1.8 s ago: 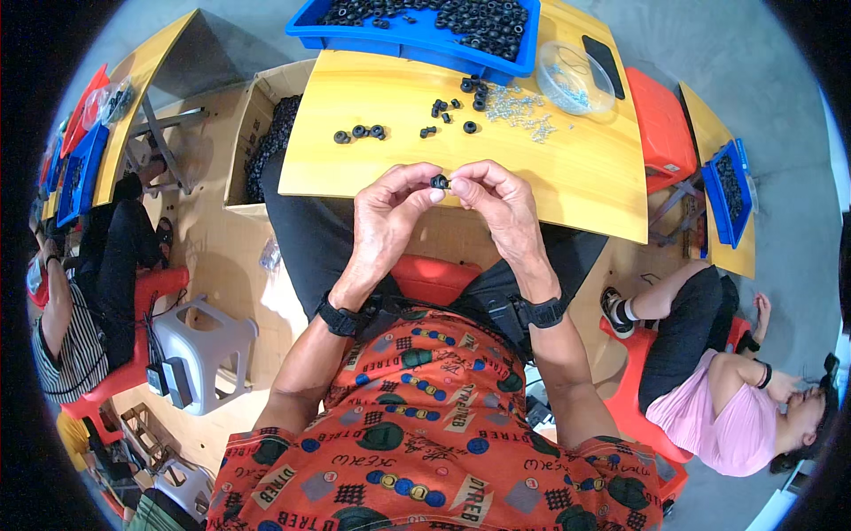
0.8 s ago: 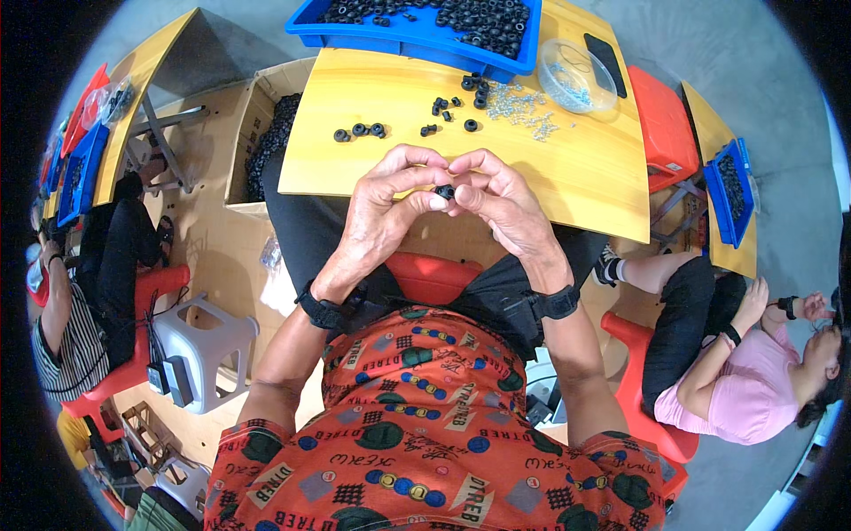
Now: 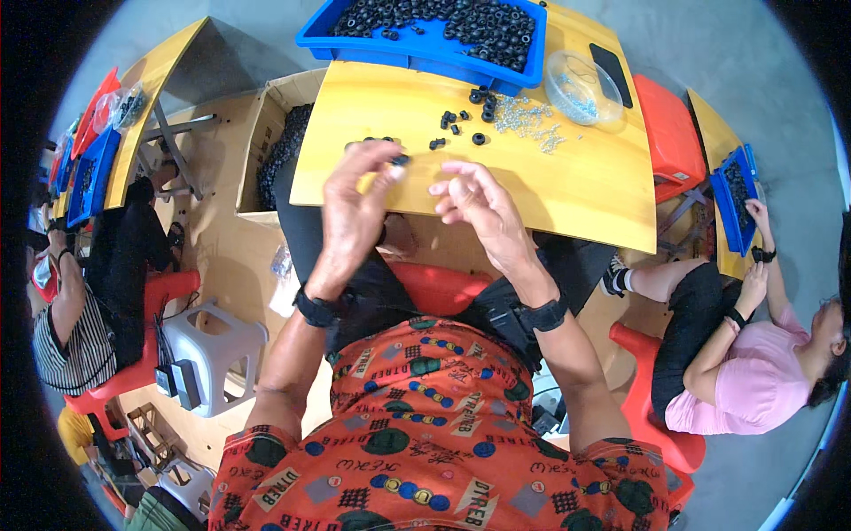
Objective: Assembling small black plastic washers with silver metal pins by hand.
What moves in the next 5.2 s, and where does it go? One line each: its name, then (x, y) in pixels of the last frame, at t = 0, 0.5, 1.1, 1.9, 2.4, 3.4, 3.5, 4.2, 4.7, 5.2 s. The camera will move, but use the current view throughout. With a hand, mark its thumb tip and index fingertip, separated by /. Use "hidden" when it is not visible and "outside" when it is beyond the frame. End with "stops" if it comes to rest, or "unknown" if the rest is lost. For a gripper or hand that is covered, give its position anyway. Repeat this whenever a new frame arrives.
black plastic washer: (399, 161) (360, 135) stops
black plastic washer: (479, 138) (480, 139) (437, 191) (418, 167) stops
left hand: (395, 176)/(397, 158) (336, 154)/(342, 133) (432, 206)/(434, 186) (417, 179)/(412, 163) unknown
right hand: (448, 191)/(441, 173) (479, 152)/(482, 134) (441, 194)/(437, 191) (502, 144)/(503, 138) (491, 154)/(495, 141) (504, 145)/(508, 132) (525, 133)/(529, 120) (497, 141)/(498, 131) (500, 133)/(504, 114) (503, 163)/(508, 141)

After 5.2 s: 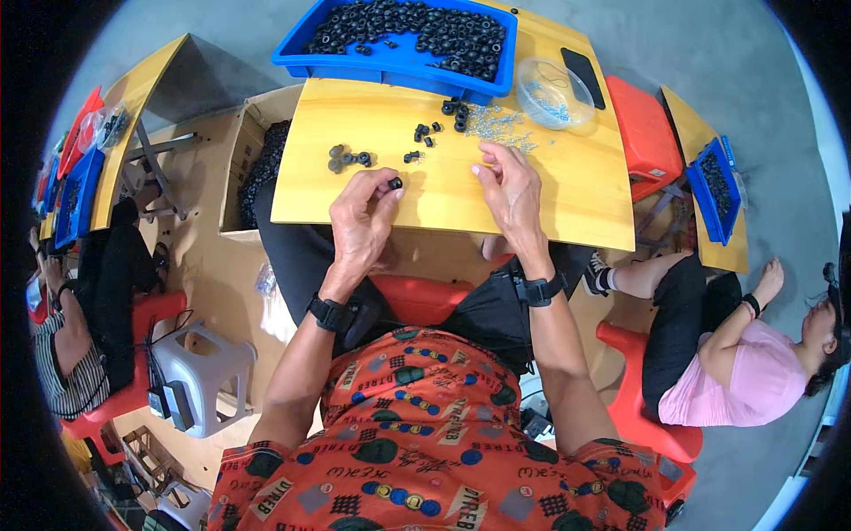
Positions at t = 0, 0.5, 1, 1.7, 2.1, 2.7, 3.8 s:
black plastic washer: (395, 183) (391, 184) (414, 192) (424, 212) (406, 206) (407, 202) (422, 217)
small black plastic plug: (415, 155) (415, 155) (415, 155) (415, 155) (415, 155) (426, 186) (429, 217)
silver metal pin: hidden (421, 160) (437, 191) (428, 211) (406, 206) (407, 202) hidden
left hand: (395, 196)/(391, 180) (392, 197)/(387, 180) (413, 208)/(411, 184) (426, 228)/(427, 205) (404, 223)/(404, 201) (405, 216)/(402, 191) (418, 231)/(422, 212)
right hand: (477, 172)/(481, 150) (426, 169)/(429, 157) (444, 203)/(437, 193) (436, 213)/(430, 208) (420, 193)/(422, 186) (432, 194)/(432, 183) (432, 221)/(430, 216)

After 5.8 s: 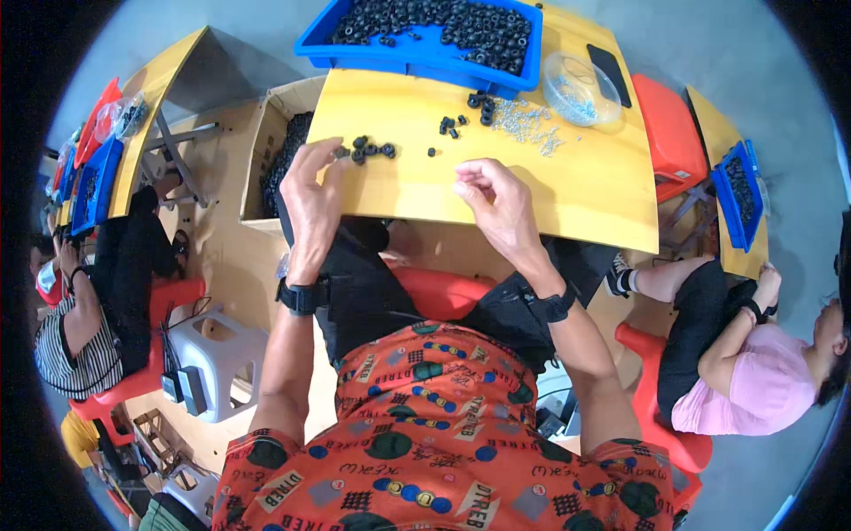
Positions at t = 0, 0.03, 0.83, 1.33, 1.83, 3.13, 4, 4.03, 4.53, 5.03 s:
black plastic washer: hidden hidden hidden hidden hidden (459, 120) (468, 123) (468, 123) (406, 106) (409, 139)
left hand: (346, 167)/(343, 146) (343, 166)/(340, 145) (341, 142)/(342, 126) (394, 143)/(394, 123) (441, 117)/(445, 103) (433, 144)/(440, 125) (458, 121)/(455, 111) (457, 121)/(455, 112) (399, 107)/(403, 100) (408, 149)/(409, 133)
right hand: (454, 192)/(457, 176) (457, 187)/(460, 173) (441, 162)/(440, 154) (441, 164)/(441, 157) (479, 120)/(478, 98) (485, 179)/(492, 159) (490, 166)/(492, 151) (490, 166)/(493, 151) (476, 141)/(475, 129) (464, 133)/(459, 128)

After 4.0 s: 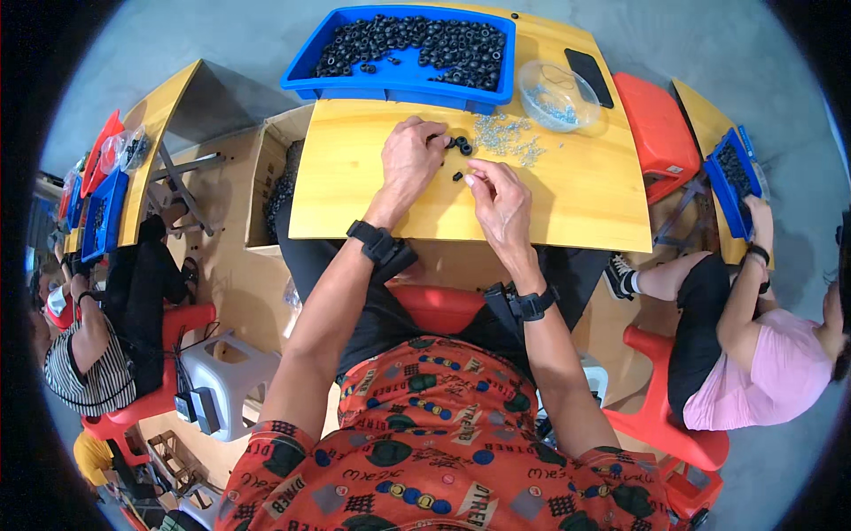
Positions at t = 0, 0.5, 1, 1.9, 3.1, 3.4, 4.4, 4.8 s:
black plastic washer: (448, 141) (386, 131) (391, 162) (390, 165) (415, 192) (415, 193) (417, 207) (419, 206)
small black plastic plug: (457, 175) (457, 175) hidden hidden hidden hidden (457, 175) (439, 199)
silver metal pin: hidden hidden hidden (434, 133) (435, 178) (425, 181) (418, 207) (420, 206)
left hand: (438, 140)/(436, 131) (380, 132)/(383, 124) (393, 171)/(392, 156) (394, 174)/(389, 157) (418, 206)/(415, 186) (420, 205)/(413, 181) (418, 220)/(415, 201) (419, 219)/(417, 201)
right hand: (471, 181)/(473, 166) (455, 158)/(453, 147) (443, 151)/(439, 147) (429, 141)/(425, 132) (443, 187)/(435, 173) (433, 186)/(430, 172) (466, 179)/(463, 170) (444, 205)/(444, 197)

